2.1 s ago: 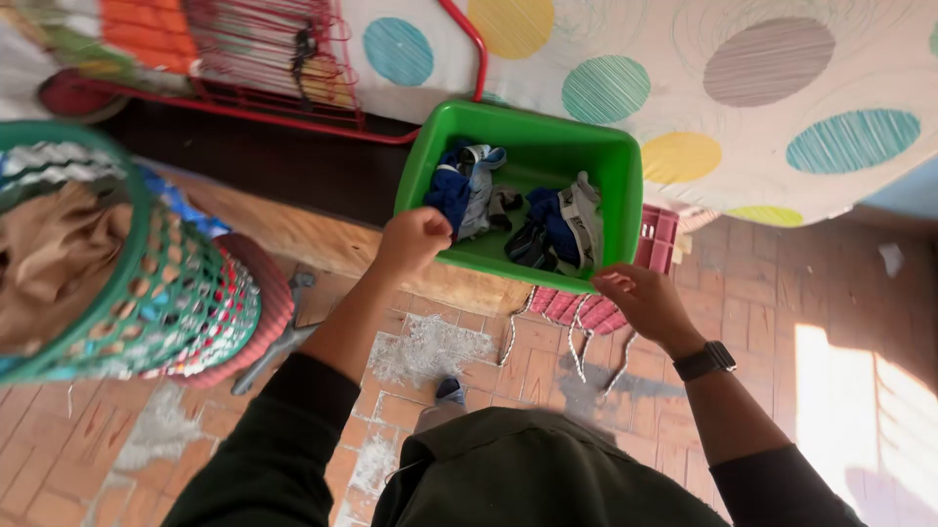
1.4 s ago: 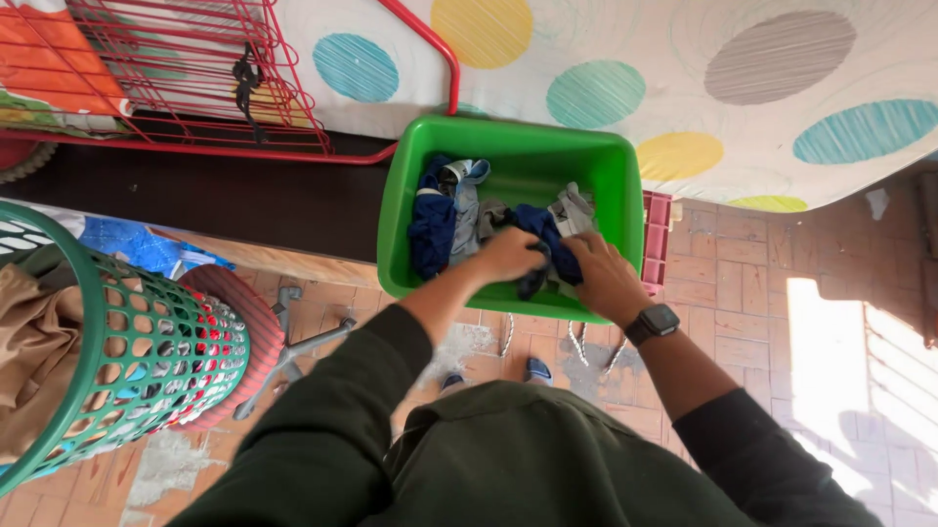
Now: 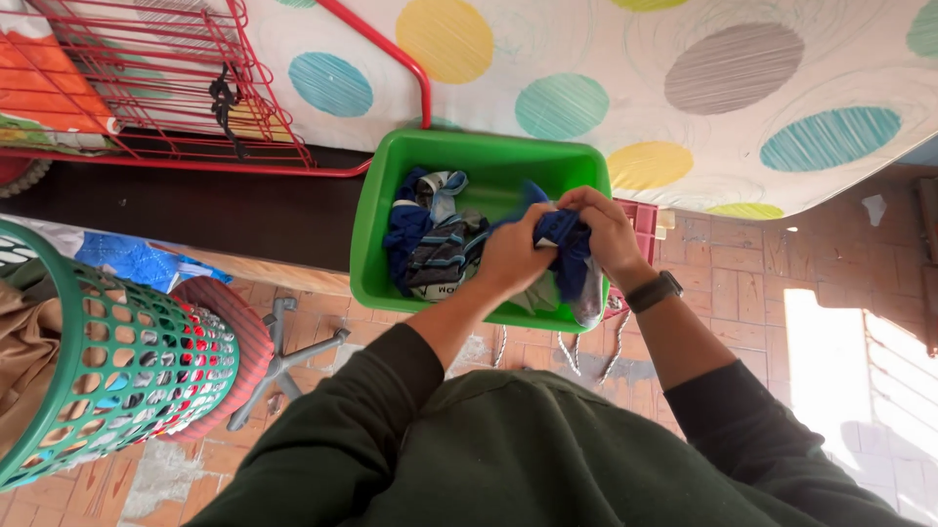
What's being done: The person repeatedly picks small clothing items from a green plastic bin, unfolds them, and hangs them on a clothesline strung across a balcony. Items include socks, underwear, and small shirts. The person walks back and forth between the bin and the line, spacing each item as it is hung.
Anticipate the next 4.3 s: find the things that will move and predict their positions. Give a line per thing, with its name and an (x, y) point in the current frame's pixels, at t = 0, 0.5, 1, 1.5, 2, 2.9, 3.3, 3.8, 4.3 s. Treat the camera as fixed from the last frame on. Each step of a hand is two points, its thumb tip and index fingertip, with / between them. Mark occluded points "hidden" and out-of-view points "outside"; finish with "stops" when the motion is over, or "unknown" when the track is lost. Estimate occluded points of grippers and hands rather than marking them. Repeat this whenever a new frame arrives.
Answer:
blue underwear with white trim and red lining: (405, 234) (405, 234) (405, 234) (405, 234) (405, 234) (402, 240) (395, 267) (478, 387) outside
gray underwear with lettered waistband: (589, 293) (568, 234) (537, 274) (556, 284) hidden hidden hidden hidden hidden
blue underwear with white tag: (560, 242) (460, 217) (522, 215) (536, 223) (538, 231) (531, 216) (519, 221) (535, 226) (535, 226)
black patterned underwear with white waistband: (444, 256) (444, 256) (444, 256) (462, 253) (503, 283) stops
small light blue-gray garment: (443, 192) (443, 192) (443, 192) (443, 192) (482, 230) (466, 237) stops
left hand: (558, 245)/(555, 219) (438, 194)/(435, 195) (504, 216)/(501, 212) (455, 252)/(445, 243) (473, 249)/(486, 243) (396, 242)/(395, 221) (378, 239)/(381, 234) (467, 352)/(470, 305) (449, 449)/(452, 438)
right hand: (583, 215)/(558, 203) (572, 184)/(579, 171) (557, 192)/(536, 180) (532, 235)/(538, 208) (523, 247)/(534, 227) (527, 246)/(541, 205) (511, 279)/(501, 247) (484, 314)/(483, 309) (550, 449)/(550, 434)

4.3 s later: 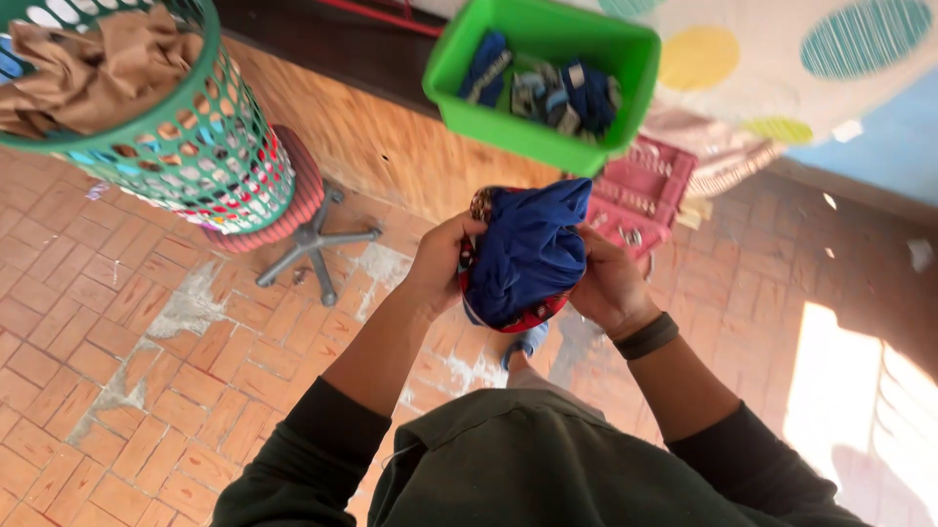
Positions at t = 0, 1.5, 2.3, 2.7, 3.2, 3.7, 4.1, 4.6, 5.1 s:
blue underwear with white trim and red lining: (525, 256) outside outside outside outside outside hidden hidden hidden
left hand: (480, 231)/(483, 227) outside/(770, 525) outside/(728, 519) outside outside outside outside outside unknown
right hand: (564, 249)/(567, 234) outside outside outside outside outside unknown

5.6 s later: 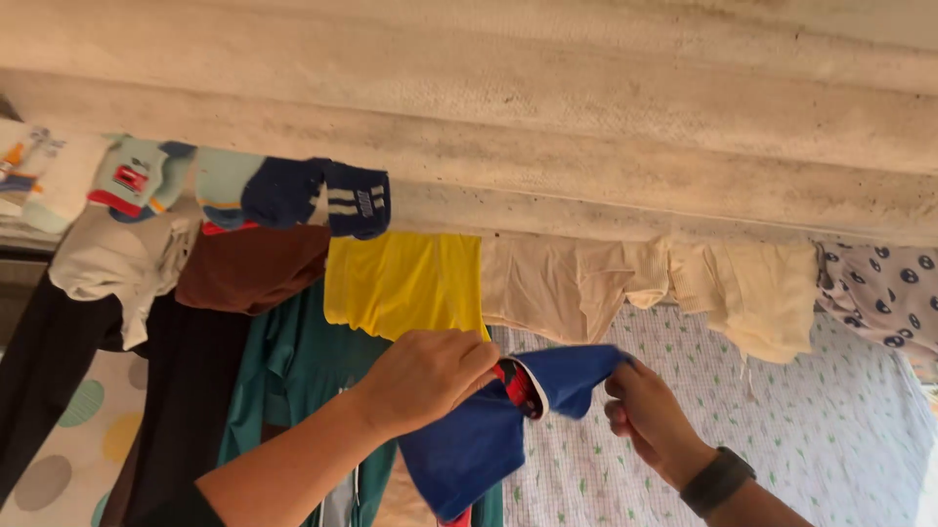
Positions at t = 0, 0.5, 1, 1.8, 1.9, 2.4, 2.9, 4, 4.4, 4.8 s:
blue underwear with white trim and red lining: (491, 414) (429, 326) (472, 249) (462, 227) (455, 234) (460, 222) (452, 219) (462, 229) hidden hidden
left hand: (500, 376)/(486, 363) (464, 238)/(451, 227) (420, 173)/(422, 161) (392, 162)/(375, 153) (388, 155)/(375, 145) (401, 166)/(414, 168) (410, 138)/(418, 141) (232, 290)/(242, 290) outside outside
right hand: (615, 375)/(618, 380) (479, 319)/(471, 309) (540, 202)/(539, 208) (506, 190)/(491, 173) (503, 198)/(491, 171) (496, 203)/(494, 195) (521, 198)/(513, 199) (514, 360)/(554, 384) outside outside

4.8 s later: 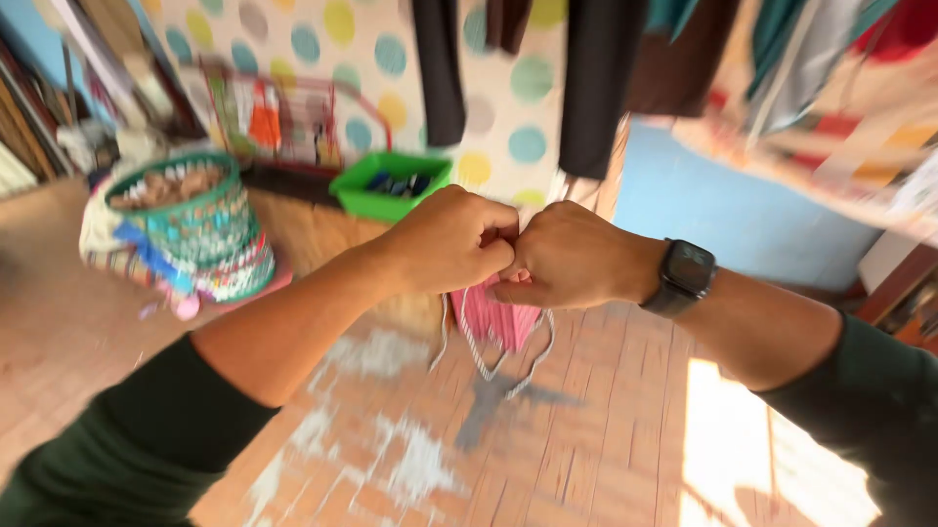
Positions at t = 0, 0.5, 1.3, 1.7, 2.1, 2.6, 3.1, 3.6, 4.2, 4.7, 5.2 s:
gray underwear with lettered waistband: hidden hidden hidden hidden hidden hidden (448, 211) (415, 213) (432, 230) (449, 215) (440, 204)
blue underwear with white tag: hidden (430, 198) (430, 198) (430, 198) (430, 198) (443, 210) (436, 188) (433, 204) (420, 233) (390, 195) (386, 185)
black patterned underwear with white waistband: hidden hidden (403, 190) (403, 190) (403, 190) (417, 203) (377, 158) (357, 115) (350, 85) stops
small light blue-gray garment: hidden hidden (397, 186) (397, 186) (397, 186) (412, 196) (404, 175) (381, 132) (360, 108) stops
left hand: (503, 252)/(508, 260) (340, 326)/(348, 322) (353, 239)/(354, 244) (349, 219)/(354, 222) (375, 208)/(378, 208) (430, 232)/(430, 215) (382, 201)/(390, 196) (373, 185)/(380, 178) (407, 231)/(420, 232) (383, 200)/(376, 202) (375, 191)/(374, 177)
right hand: (494, 289)/(543, 283) (476, 322)/(493, 332) (406, 248)/(408, 258) (442, 231)/(441, 240) (439, 218)/(441, 229) (442, 234)/(452, 206) (440, 198)/(441, 185) (440, 213)/(442, 200) (434, 240)/(440, 231) (453, 199)/(450, 193) (446, 180)/(447, 178)

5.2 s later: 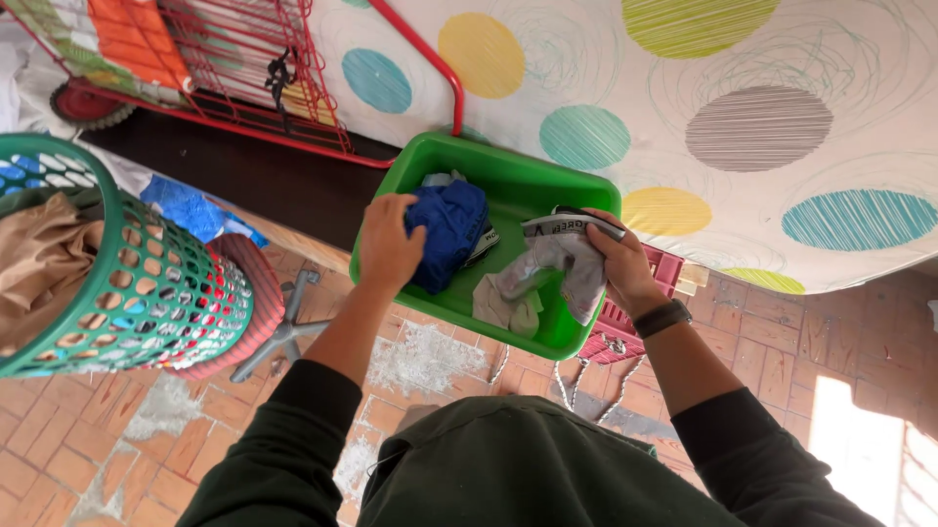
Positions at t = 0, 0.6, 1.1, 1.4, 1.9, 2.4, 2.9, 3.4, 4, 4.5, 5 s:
gray underwear with lettered waistband: (560, 263) (560, 261) (500, 329) (501, 462) outside outside outside outside outside hidden hidden
left hand: (418, 227)/(413, 199) (495, 260)/(512, 173) (465, 319)/(466, 324) outside/(461, 434) outside outside outside outside unknown
right hand: (585, 228)/(581, 211) (571, 209)/(552, 202) (566, 305)/(552, 308) (596, 396)/(571, 401) outside outside outside outside unknown

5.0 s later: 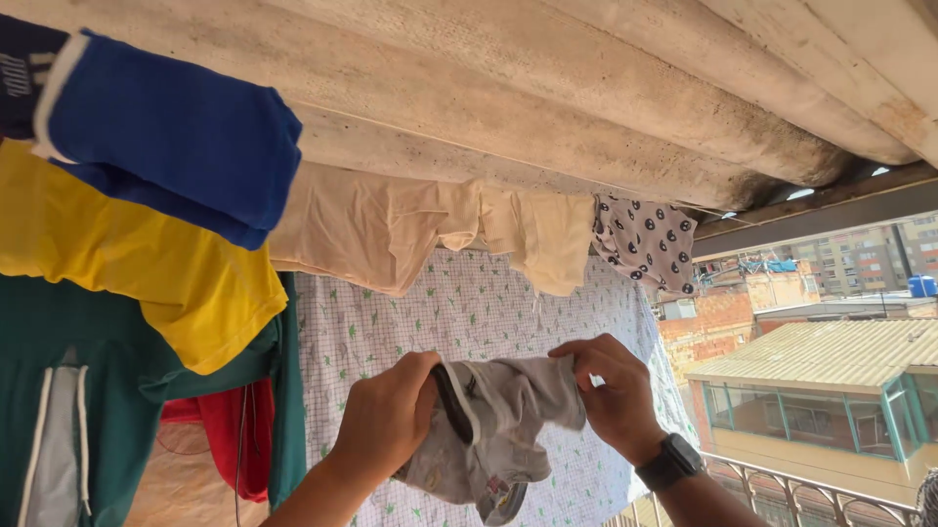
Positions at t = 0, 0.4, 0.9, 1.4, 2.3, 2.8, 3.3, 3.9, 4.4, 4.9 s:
gray underwear with lettered waistband: (491, 425) (546, 356) (644, 305) (708, 275) (686, 227) (691, 233) (720, 222) (704, 224) (699, 222) (699, 217)
left hand: (433, 381)/(437, 365) (508, 315)/(528, 299) (614, 294)/(630, 281) (697, 244)/(698, 244) (666, 208)/(660, 200) (683, 197)/(658, 208) (685, 212)/(699, 200) (695, 190)/(692, 195) (675, 193)/(661, 204) (660, 187)/(645, 188)
right hand: (576, 364)/(566, 381) (604, 308)/(595, 312) (676, 282)/(677, 268) (733, 249)/(729, 252) (693, 216)/(688, 210) (695, 202)/(699, 220) (754, 218)/(748, 208) (719, 209)/(712, 216) (711, 217)/(715, 223) (714, 214)/(718, 216)

